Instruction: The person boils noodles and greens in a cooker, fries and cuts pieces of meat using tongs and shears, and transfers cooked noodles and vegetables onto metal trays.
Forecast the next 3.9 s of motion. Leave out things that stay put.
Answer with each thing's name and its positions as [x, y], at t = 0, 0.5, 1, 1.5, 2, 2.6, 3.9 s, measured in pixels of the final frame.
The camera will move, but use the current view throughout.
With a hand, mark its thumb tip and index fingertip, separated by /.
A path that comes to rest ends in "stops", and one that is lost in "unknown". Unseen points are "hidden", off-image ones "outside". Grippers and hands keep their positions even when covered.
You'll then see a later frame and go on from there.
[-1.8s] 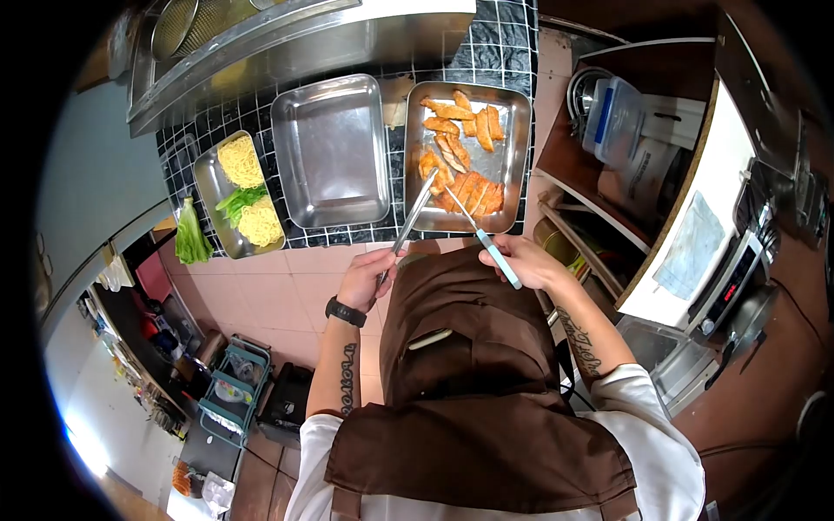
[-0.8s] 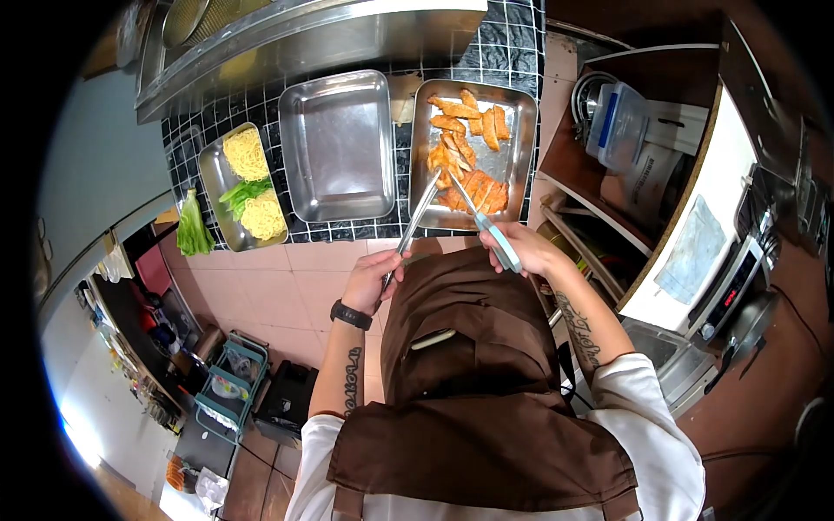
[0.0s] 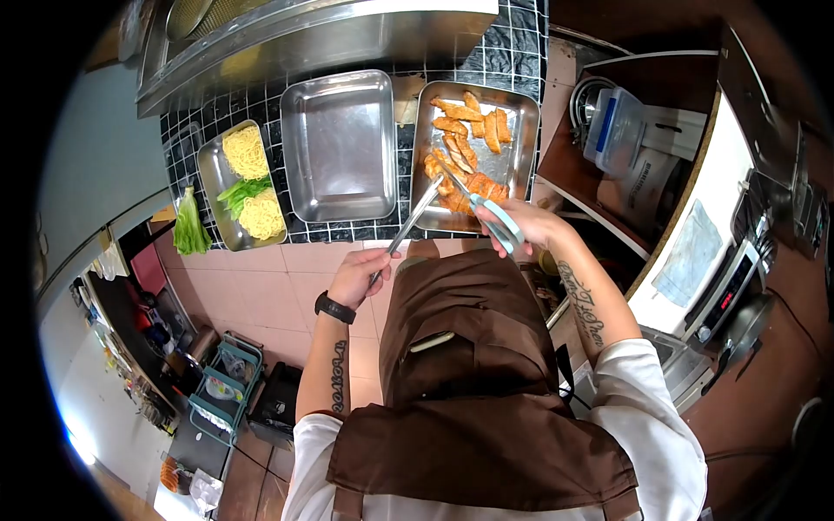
metal tongs: [409, 224] [405, 219] [406, 220] [410, 217] [384, 228] [328, 249] hidden
light blue kitchen shears: [478, 202] [488, 198] [500, 191] [514, 196] [524, 181] [421, 169] [175, 153]
left hand: [386, 255]/[397, 258] [378, 252]/[389, 255] [379, 254]/[389, 256] [395, 258]/[400, 257] [387, 281]/[378, 267] [346, 298]/[327, 286] [138, 260]/[134, 205]
right hand: [477, 208]/[492, 236] [487, 204]/[512, 230] [501, 200]/[523, 221] [508, 210]/[533, 232] [544, 215]/[554, 202] [448, 206]/[451, 173] [121, 132]/[133, 99]

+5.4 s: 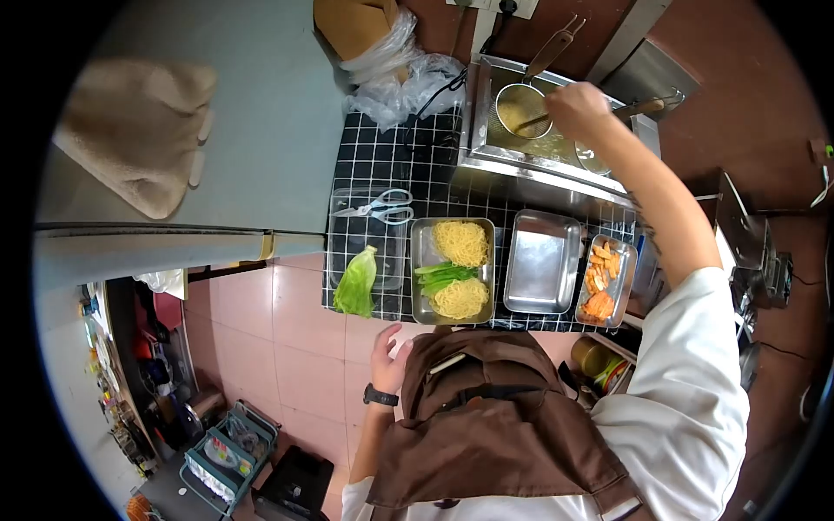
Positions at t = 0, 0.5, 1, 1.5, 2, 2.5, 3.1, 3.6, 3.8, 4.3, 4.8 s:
metal tongs: [537, 121] [594, 95] [461, 287] [438, 303] stops
large steel tray: [542, 263] [542, 263] [542, 263] [542, 263] [544, 263] [546, 264] [458, 275] [463, 273] [464, 272] [467, 266] [475, 260]
noodle strainer basket with wooden handle: [523, 111] [523, 111] [523, 111] [523, 111] [522, 116] [574, 100] [580, 110] [571, 114] [584, 101] [580, 99] [603, 101]
portion of boiled yellow noodles: [516, 116] [525, 97] [519, 118] [519, 118] [520, 122] [571, 105] [583, 116] [576, 109] [592, 108] [590, 111] [614, 111]
left hand: [409, 343]/[399, 327] [394, 331]/[386, 316] [398, 337]/[391, 324] [441, 337]/[437, 323] [515, 289]/[502, 268] [523, 279]/[513, 273] [438, 331]/[417, 313] [430, 327]/[412, 305] [429, 324]/[411, 300] [430, 316]/[413, 294] [437, 308]/[419, 284]
right hand: [569, 113]/[569, 115] [649, 105]/[654, 110] [484, 309]/[492, 300] [502, 187]/[521, 171] [574, 117]/[578, 114] [658, 148]/[650, 145] [646, 192]/[639, 184] [626, 189]/[619, 187] [633, 188]/[628, 186] [638, 188]/[632, 185] [655, 199]/[649, 194]

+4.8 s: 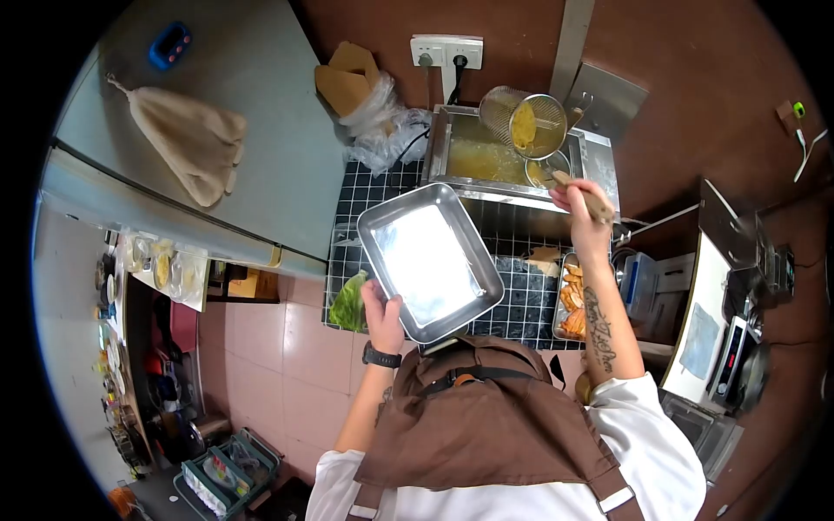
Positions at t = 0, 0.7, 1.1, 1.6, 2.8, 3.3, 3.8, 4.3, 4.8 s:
large steel tray: [430, 262] [442, 216] [462, 161] [480, 128] [508, 289] stops
noodle strainer basket with wooden handle: [526, 122] [497, 134] [472, 112] [562, 53] [474, 147] stops
noodle strainer basket with wooden handle: [547, 169] [547, 169] [547, 169] [547, 169] [547, 169] [537, 166] [517, 169] stops
portion of boiled yellow noodles: [523, 125] [506, 169] [489, 198] [500, 166] [517, 307] [524, 301] stops
portion of boiled yellow noodles: [539, 173] [539, 173] [539, 173] [539, 173] [539, 173] [527, 168] [515, 173] stops
left hand: [395, 296]/[383, 277] [402, 244]/[388, 230] [399, 173]/[397, 167] [405, 142]/[402, 133] [484, 314]/[471, 301] [491, 308]/[476, 289] [382, 247]/[378, 232] [378, 248]/[380, 236] [424, 331]/[408, 328]
right hand: [566, 186]/[562, 184] [548, 242]/[553, 237] [558, 248]/[559, 245] [616, 207]/[620, 220] [495, 97]/[501, 81] [551, 100]/[556, 109] [561, 120]/[569, 111] [471, 279]/[470, 273] [464, 323]/[467, 321]

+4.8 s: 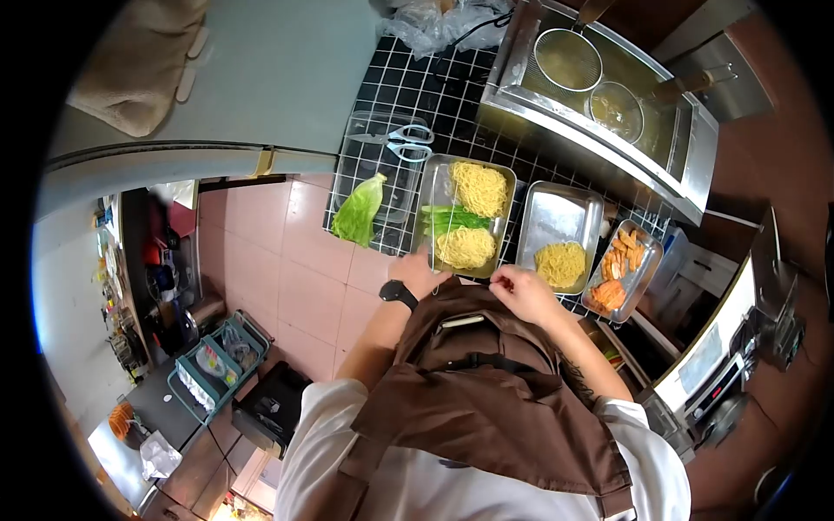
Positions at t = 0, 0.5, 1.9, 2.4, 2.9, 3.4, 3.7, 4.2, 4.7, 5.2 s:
metal tongs: [431, 244] [476, 220] [647, 136] [747, 143] [644, 135] [763, 143] [679, 138] [755, 142] [660, 131] [702, 143]
portion of boiled yellow noodles: [609, 115] [609, 115] [613, 112] [661, 104] [614, 112] [675, 98] [620, 116] [664, 102] [618, 117] [636, 122]
left hand: [444, 269]/[424, 260] [474, 317]/[466, 306] [404, 305]/[403, 305] [404, 313]/[404, 314] [411, 307]/[411, 307] [407, 306]/[407, 307] [410, 299]/[410, 299] [407, 314]/[407, 315] [406, 305]/[407, 305] [405, 297]/[405, 297]
right hand: [497, 285]/[500, 282] [473, 288]/[463, 276] [680, 152]/[679, 155] [778, 197]/[777, 189] [674, 150]/[670, 151] [791, 199]/[791, 189] [707, 158]/[704, 158] [786, 188]/[784, 177] [687, 145]/[685, 147] [737, 172]/[734, 170]

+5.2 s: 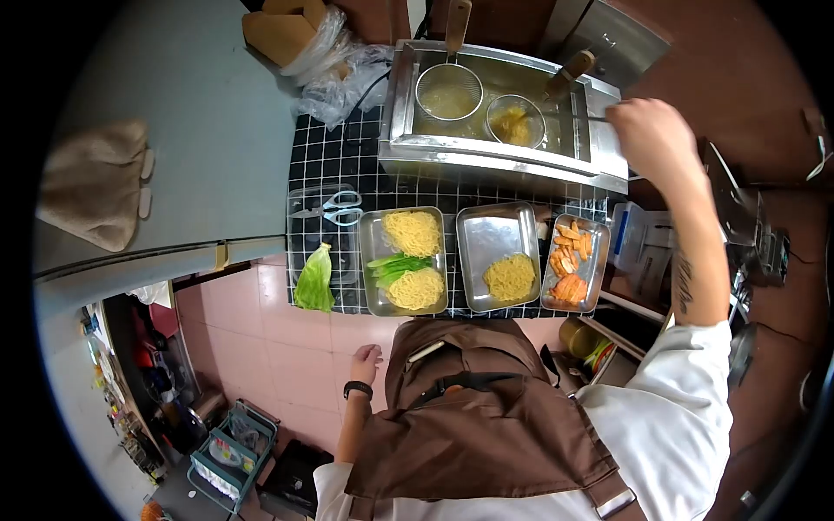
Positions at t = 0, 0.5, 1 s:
metal tongs: [584, 117] [545, 130] [649, 95]
portion of boiled yellow noodles: [513, 126] [510, 127] [540, 91]
right hand: [625, 128]/[624, 127] [584, 135]/[585, 140] [696, 130]/[694, 117]

